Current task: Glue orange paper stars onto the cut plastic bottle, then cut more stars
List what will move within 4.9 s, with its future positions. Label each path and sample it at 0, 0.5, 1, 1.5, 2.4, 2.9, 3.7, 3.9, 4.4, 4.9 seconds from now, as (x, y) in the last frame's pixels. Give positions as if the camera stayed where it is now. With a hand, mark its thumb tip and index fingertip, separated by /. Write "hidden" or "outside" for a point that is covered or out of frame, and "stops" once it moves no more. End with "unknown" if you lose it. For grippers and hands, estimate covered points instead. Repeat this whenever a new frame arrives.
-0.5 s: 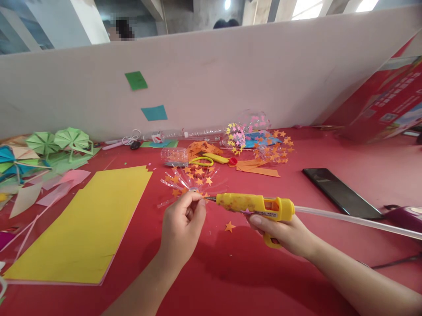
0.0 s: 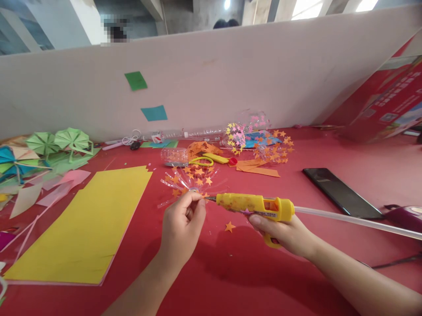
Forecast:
yellow hot glue gun: (257, 206) (257, 208) (258, 208) (260, 208) (242, 193) stops
orange paper star: (204, 198) (204, 198) (205, 199) (208, 199) (207, 209) (201, 215) (209, 201) hidden hidden hidden
left hand: (202, 201)/(203, 211) (202, 202)/(203, 210) (202, 201)/(203, 209) (202, 204)/(205, 209) (203, 210)/(202, 216) (199, 214)/(198, 221) (167, 190)/(168, 197) (182, 215)/(180, 214) (204, 224)/(206, 203) (209, 225)/(208, 200)
right hand: (247, 215)/(244, 223) (243, 219)/(241, 224) (244, 217)/(242, 226) (244, 215)/(245, 218) (235, 205)/(225, 205) (208, 211)/(205, 216) (214, 198)/(216, 208) (208, 209)/(206, 215) (218, 205)/(218, 210) (214, 204)/(214, 209)

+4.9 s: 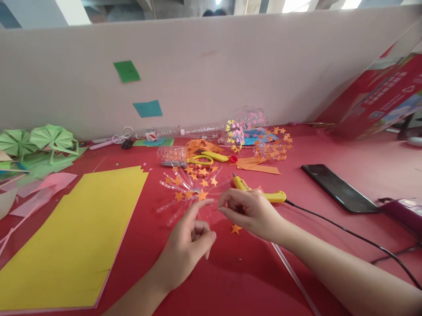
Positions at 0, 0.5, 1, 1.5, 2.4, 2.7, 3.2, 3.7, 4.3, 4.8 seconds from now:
left hand: (217, 230)/(212, 202) (216, 232)/(212, 202) (216, 232)/(211, 201) (213, 229)/(210, 200) (210, 222)/(216, 217) (240, 235)/(246, 235) (238, 246)/(244, 252) (236, 243)/(242, 249) (235, 241)/(242, 248) (241, 224)/(243, 233)
right hand: (221, 207)/(221, 211) (217, 202)/(220, 206) (217, 201)/(218, 202) (219, 201)/(218, 197) (245, 208)/(245, 212) (238, 207)/(244, 215) (239, 208)/(240, 215) (239, 212)/(241, 217) (237, 213)/(243, 221) (251, 220)/(246, 226)

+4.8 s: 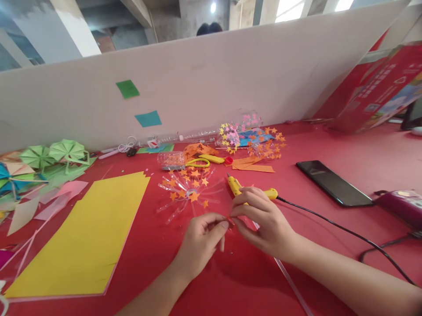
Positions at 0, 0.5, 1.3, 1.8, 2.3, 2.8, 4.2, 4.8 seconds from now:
yellow hot glue gun: (239, 189) (239, 189) (242, 193) (247, 182) (254, 216) (254, 216) (254, 222) (246, 192)
orange paper star: (229, 220) (226, 218) (220, 216) (204, 203) (200, 199) (200, 200) (201, 201) (208, 206)
left hand: (229, 220)/(233, 228) (225, 214)/(226, 230) (217, 218)/(216, 229) (201, 208)/(204, 215) (199, 203)/(201, 214) (201, 206)/(203, 214) (198, 209)/(200, 214) (204, 209)/(206, 219)
right hand: (237, 215)/(232, 220) (236, 216)/(230, 221) (261, 198)/(252, 193) (253, 191)/(249, 186) (242, 228)/(233, 224) (242, 225)/(235, 224) (237, 228)/(247, 235) (258, 199)/(249, 193)

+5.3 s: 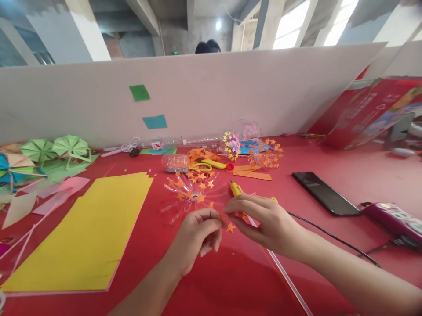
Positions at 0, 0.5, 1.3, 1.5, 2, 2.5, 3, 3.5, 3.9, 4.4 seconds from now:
orange paper star: (224, 218) (223, 224) (206, 220) (203, 219) (195, 217) (197, 217) (197, 217) (198, 217) (197, 217) (192, 208)
left hand: (221, 220)/(223, 227) (221, 228)/(223, 237) (178, 206)/(180, 207) (183, 215)/(186, 210) (189, 215)/(195, 213) (190, 215)/(195, 213) (193, 216)/(195, 213) (193, 215)/(195, 214) (193, 215)/(194, 214) (190, 211)/(191, 204)
right hand: (235, 215)/(225, 216) (228, 221)/(222, 229) (215, 214)/(212, 220) (204, 217)/(202, 223) (202, 218)/(198, 221) (202, 218)/(200, 222) (201, 217)/(202, 222) (200, 218)/(200, 221) (200, 217)/(201, 222) (202, 211)/(199, 211)

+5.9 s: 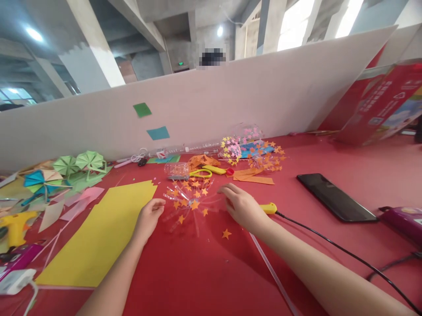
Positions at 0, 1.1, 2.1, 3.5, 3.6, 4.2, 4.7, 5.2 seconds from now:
cut plastic bottle top with star-tipped strips: (190, 202) (193, 205) (204, 194) (195, 197) (190, 197) (199, 201) (200, 205) (203, 204)
orange paper star: (205, 212) (214, 213) hidden hidden hidden hidden hidden hidden
left hand: (166, 206)/(164, 203) (188, 211)/(188, 205) (185, 200)/(193, 203) (199, 203)/(201, 194) (194, 202)/(196, 194) (200, 207)/(200, 200) (204, 211)/(202, 196) (205, 213)/(204, 205)
right hand: (229, 200)/(216, 196) (221, 203)/(209, 206) (208, 202)/(208, 199) (212, 205)/(213, 207) (217, 202)/(217, 207) (210, 224)/(202, 225) (218, 218)/(205, 219) (217, 218)/(209, 215)

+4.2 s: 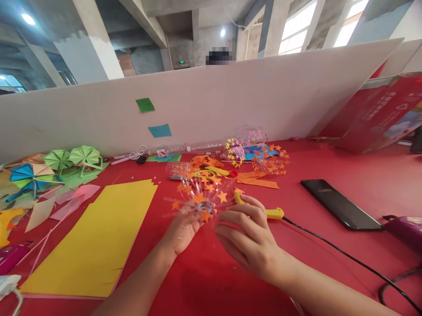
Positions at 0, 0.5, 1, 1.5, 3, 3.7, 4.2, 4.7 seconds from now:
left hand: (207, 210)/(206, 202) (212, 215)/(207, 198) (212, 217)/(210, 207) (212, 215)/(211, 206) stops
right hand: (221, 230)/(213, 231) (232, 223)/(218, 225) (231, 224)/(223, 221) (232, 226)/(221, 229) (232, 218)/(225, 223) (235, 214)/(228, 209) (233, 216)/(227, 214) (234, 222)/(225, 226)

